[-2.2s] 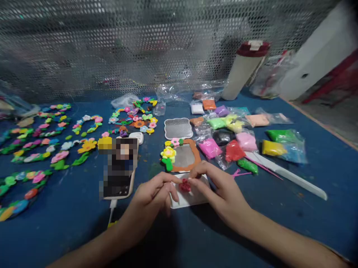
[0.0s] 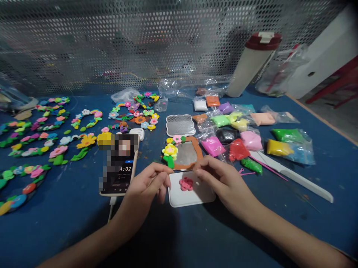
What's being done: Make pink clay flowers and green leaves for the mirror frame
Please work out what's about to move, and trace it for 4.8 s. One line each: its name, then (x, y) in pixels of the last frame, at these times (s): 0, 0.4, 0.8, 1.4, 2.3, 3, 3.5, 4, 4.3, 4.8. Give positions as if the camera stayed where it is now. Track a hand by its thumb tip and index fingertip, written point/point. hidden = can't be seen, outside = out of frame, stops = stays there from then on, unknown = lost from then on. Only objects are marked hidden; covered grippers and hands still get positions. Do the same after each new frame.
pink clay flower: (186, 184) (186, 184) (186, 184) (186, 183) (185, 184) (186, 185) (185, 195) (180, 185) (179, 184) (177, 181)
thin pink pointed sculpting tool: (245, 173) (245, 173) (245, 173) (245, 173) (245, 173) (245, 173) (245, 173) (245, 173) (232, 178) (226, 171)
left hand: (168, 173)/(172, 175) (172, 179)/(173, 187) (171, 179)/(173, 189) (171, 178)/(172, 187) (170, 179)/(172, 188) (165, 177)/(172, 189) (182, 185)/(188, 196) (184, 182)/(184, 196) (184, 179)/(184, 194) (178, 177)/(182, 192)
right hand: (196, 170)/(196, 177) (192, 177)/(188, 180) (192, 174)/(191, 183) (192, 177)/(189, 183) (188, 184)/(181, 184) (189, 190)/(184, 180) (188, 200)/(179, 190) (242, 169)/(234, 163) (246, 177)/(234, 178) (213, 178)/(216, 182)

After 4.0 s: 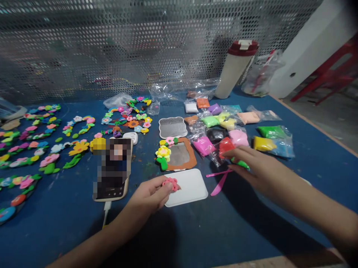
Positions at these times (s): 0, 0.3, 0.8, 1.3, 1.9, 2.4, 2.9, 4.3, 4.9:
thin pink pointed sculpting tool: (222, 173) (219, 174) (206, 165) (193, 170) (196, 188) (195, 187) (198, 190) (195, 189) (197, 195)
left hand: (175, 181)/(176, 195) (175, 178)/(176, 192) (170, 177)/(175, 191) (172, 182)/(173, 205) (174, 183)/(172, 203) (174, 183)/(171, 205) (175, 184)/(171, 206) (175, 184)/(172, 205) (173, 182)/(173, 203)
right hand: (229, 165)/(222, 161) (234, 173)/(224, 175) (199, 175)/(203, 178) (188, 180)/(185, 182) (189, 195)/(177, 192) (188, 192)/(180, 194) (189, 194)/(179, 194) (189, 195)/(178, 195) (190, 197)/(179, 198)

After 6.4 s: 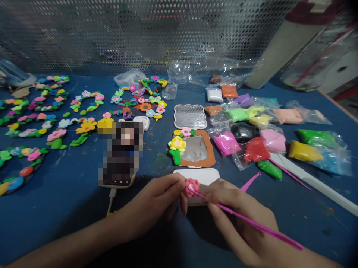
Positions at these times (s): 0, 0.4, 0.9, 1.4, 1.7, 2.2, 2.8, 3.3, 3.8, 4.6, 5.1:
pink clay flower: (192, 187) (189, 183) (189, 183) (189, 183) (190, 184) (191, 185) (190, 186) (189, 183) (189, 183) (188, 178) (190, 180)
thin pink pointed sculpting tool: (246, 220) (250, 214) (234, 209) (223, 220) (228, 182) (239, 196) (232, 201) (233, 199) (247, 197) (231, 183) (223, 189)
left hand: (188, 181)/(189, 208) (189, 179)/(186, 201) (188, 179)/(186, 201) (191, 186)/(187, 204) (193, 189)/(187, 202) (194, 189)/(187, 202) (194, 191)/(187, 203) (192, 186)/(188, 199) (192, 185)/(187, 198) (188, 181)/(182, 202) (189, 181)/(184, 204)
right hand: (212, 210)/(207, 213) (216, 207)/(210, 204) (209, 201)/(199, 203) (204, 210)/(190, 203) (207, 186)/(204, 192) (211, 195)/(207, 195) (208, 199)/(201, 200) (206, 194)/(199, 197) (220, 196)/(213, 197) (213, 175)/(202, 167) (198, 186)/(192, 170)

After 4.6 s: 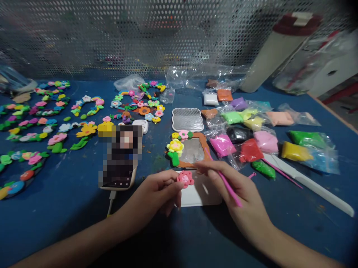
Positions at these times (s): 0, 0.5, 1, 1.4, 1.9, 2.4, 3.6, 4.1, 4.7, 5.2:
pink clay flower: (186, 179) (188, 181) (189, 190) (189, 187) (189, 187) (189, 187) (189, 187) (190, 188) (191, 195) (187, 189)
thin pink pointed sculpting tool: (225, 182) (218, 188) (216, 186) (223, 184) (283, 188) (223, 220) (233, 177) (220, 191) (225, 184) (230, 192)
small light pink clay lump: hidden hidden (153, 171) (162, 180) (175, 194) (189, 210) hidden hidden hidden hidden
left hand: (185, 182)/(180, 202) (187, 181)/(182, 203) (168, 166)/(171, 160) (163, 162)/(169, 182) (177, 179)/(173, 192) (199, 217)/(190, 216) (175, 175)/(183, 182) (193, 195)/(187, 176) (196, 193)/(192, 203) (192, 188)/(187, 202)
right hand: (209, 175)/(198, 168) (195, 186)/(189, 170) (196, 187)/(192, 178) (208, 174)/(198, 171) (243, 171)/(232, 168) (201, 215)/(193, 215) (208, 174)/(207, 177) (199, 191)/(195, 184) (200, 190)/(201, 181) (204, 187)/(201, 195)

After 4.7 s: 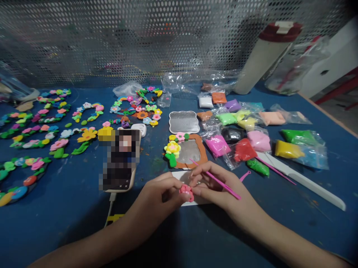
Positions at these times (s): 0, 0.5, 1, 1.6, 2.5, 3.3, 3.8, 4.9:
pink clay flower: (186, 194) (183, 188) (183, 188) (184, 188) (182, 183) stops
thin pink pointed sculpting tool: (216, 181) (221, 188) (221, 181) (224, 177) (220, 209) (223, 233) (217, 232) (238, 227)
left hand: (191, 191)/(187, 201) (187, 186)/(182, 200) (187, 186)/(182, 200) (185, 189)/(190, 189) (183, 261)/(196, 204) (176, 181)/(178, 194) (182, 188)/(177, 204) (165, 172)/(179, 174)
right hand: (193, 188)/(195, 180) (197, 185)/(195, 192) (197, 185)/(201, 186) (202, 172)/(202, 182) (192, 202)/(192, 219) (202, 219)/(184, 219) (191, 219)/(183, 216) (204, 215)/(190, 216)

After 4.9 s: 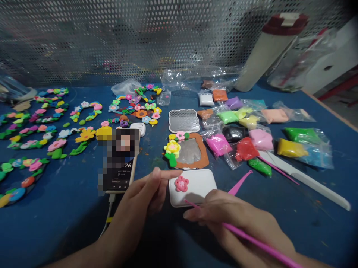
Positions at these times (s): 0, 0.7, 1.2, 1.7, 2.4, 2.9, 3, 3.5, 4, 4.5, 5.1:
thin pink pointed sculpting tool: (242, 234) (211, 168) (208, 170) (201, 179) (212, 169) (207, 172) (206, 173) (211, 174) (242, 155) (233, 170) (222, 214)
left hand: (164, 173)/(179, 175) (183, 194)/(182, 179) (184, 190)/(183, 179) (184, 189)/(183, 178) (184, 187)/(187, 177) (184, 187)/(185, 177) (184, 187)/(185, 178) (185, 188)/(185, 178) (180, 193)/(181, 172) (173, 186)/(173, 195) (178, 191)/(186, 179)
right hand: (205, 220)/(191, 222) (194, 174)/(193, 183) (194, 174)/(192, 183) (191, 182)/(187, 188) (195, 173)/(194, 182) (193, 177)/(190, 185) (194, 179)/(190, 186) (197, 177)/(192, 185) (223, 157)/(219, 160) (212, 168)/(203, 169) (204, 205)/(192, 206)

